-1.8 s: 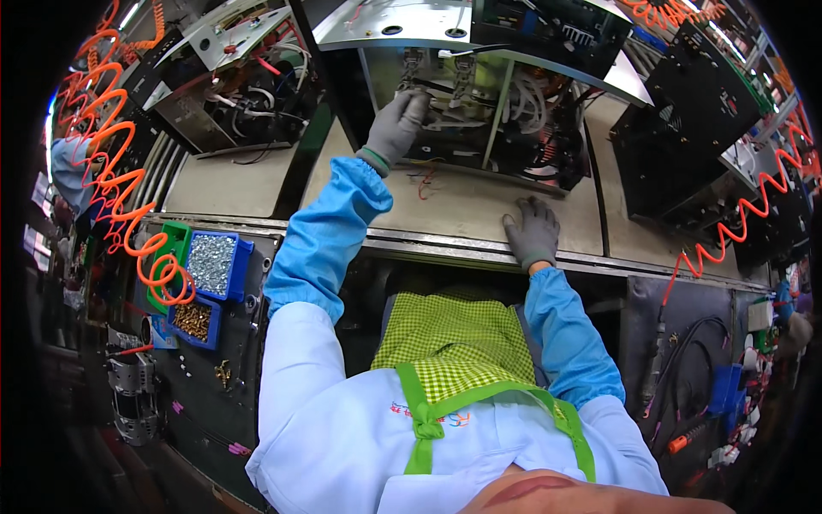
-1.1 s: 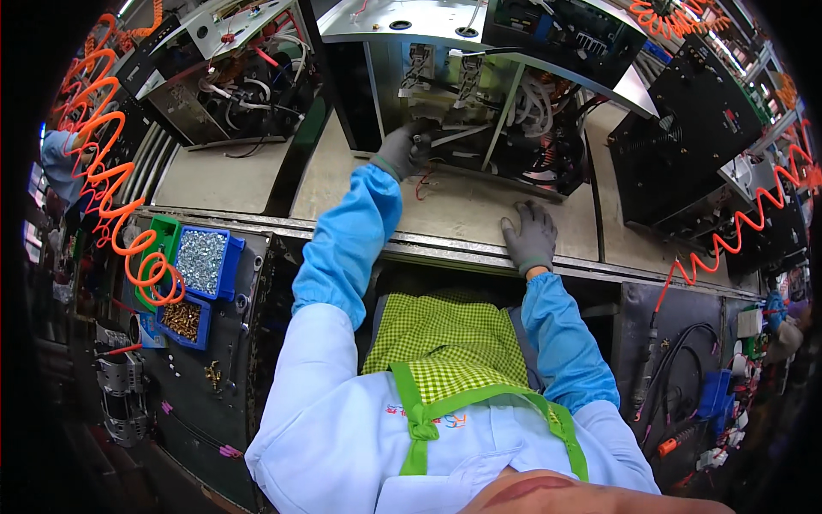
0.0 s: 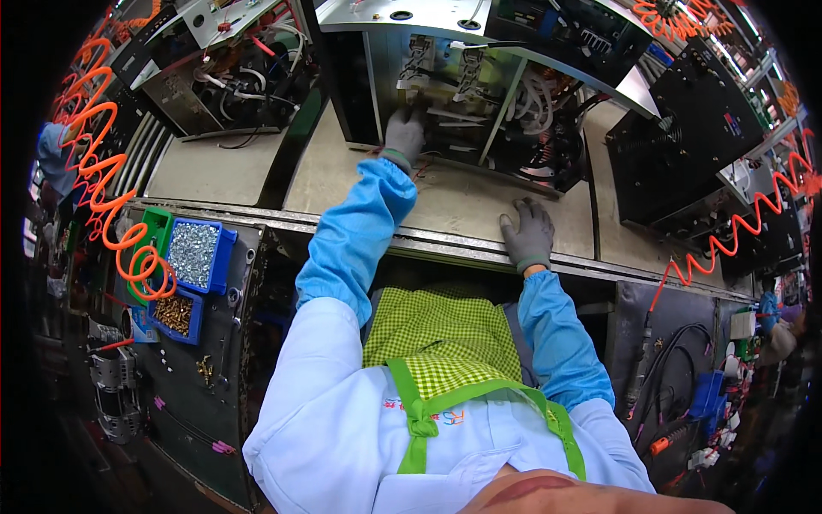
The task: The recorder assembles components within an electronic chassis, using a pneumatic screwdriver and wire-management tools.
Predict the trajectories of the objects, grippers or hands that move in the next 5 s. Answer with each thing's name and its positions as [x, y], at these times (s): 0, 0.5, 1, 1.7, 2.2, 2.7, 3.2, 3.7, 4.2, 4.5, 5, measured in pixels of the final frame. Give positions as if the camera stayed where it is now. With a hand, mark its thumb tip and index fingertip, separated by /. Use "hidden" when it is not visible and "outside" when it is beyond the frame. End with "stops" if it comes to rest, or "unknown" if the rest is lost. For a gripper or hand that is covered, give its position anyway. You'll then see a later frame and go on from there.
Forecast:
short black cable with white connector: [425, 105] [449, 94] [468, 92] [454, 95] [443, 104] [443, 100] [443, 97] [439, 93] [468, 96] [464, 100] [449, 80]
left hand: [421, 105]/[428, 108] [453, 121]/[456, 105] [467, 103]/[470, 89] [442, 98]/[448, 86] [428, 104]/[438, 107] [443, 116]/[437, 95] [448, 108]/[452, 100] [457, 108]/[454, 98] [474, 116]/[476, 95] [464, 125]/[462, 101] [431, 99]/[424, 96]

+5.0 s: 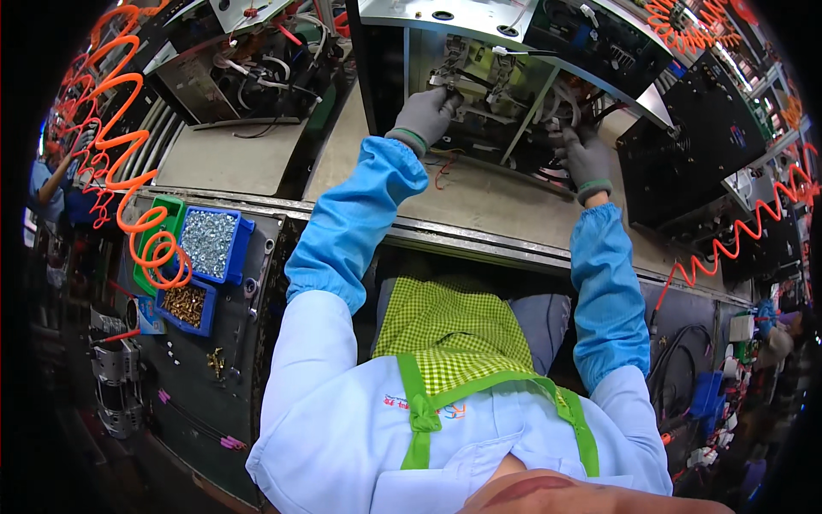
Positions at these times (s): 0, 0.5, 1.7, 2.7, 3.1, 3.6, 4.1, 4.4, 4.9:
left hand: [456, 98]/[448, 94] [442, 96]/[442, 100] [452, 83]/[439, 88] [455, 197]/[453, 186] stops
right hand: [567, 128]/[568, 127] [565, 131]/[565, 130] [546, 208]/[547, 198] [539, 216]/[542, 207] stops

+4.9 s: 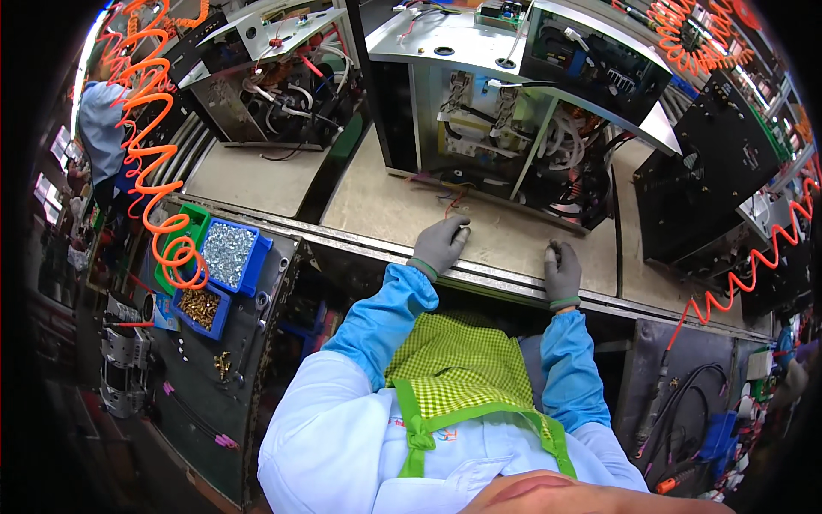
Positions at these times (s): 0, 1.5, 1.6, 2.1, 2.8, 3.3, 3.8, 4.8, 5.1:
right hand: [550, 251]/[554, 243] [551, 252]/[555, 244] [552, 251]/[555, 244] [550, 250]/[552, 243] [553, 250]/[554, 242] [553, 249]/[555, 242] [554, 249]/[555, 242] [529, 298]/[537, 256] [540, 309]/[543, 266]

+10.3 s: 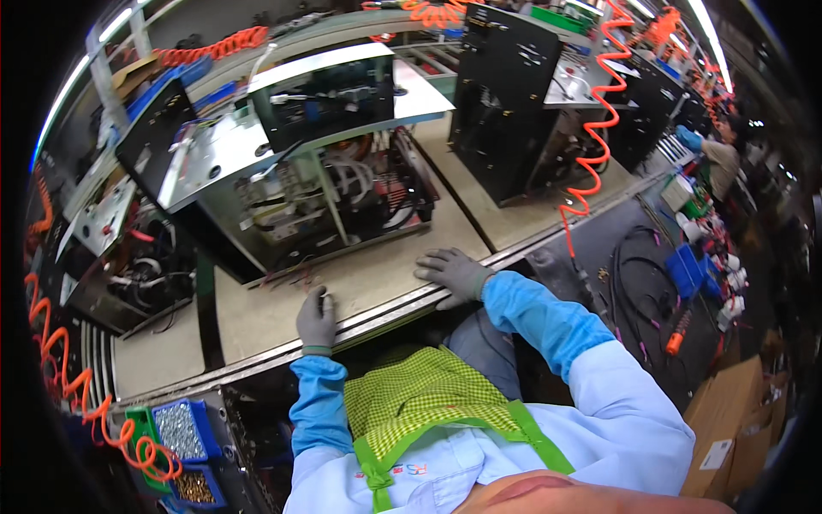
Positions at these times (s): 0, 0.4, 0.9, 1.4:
left hand: [329, 296]/[325, 289] [319, 292]/[316, 285] [102, 180]/[110, 164] [128, 118]/[152, 107]
right hand: [444, 305]/[420, 271] [438, 301]/[423, 265] [535, 109]/[563, 96] [531, 36]/[548, 27]

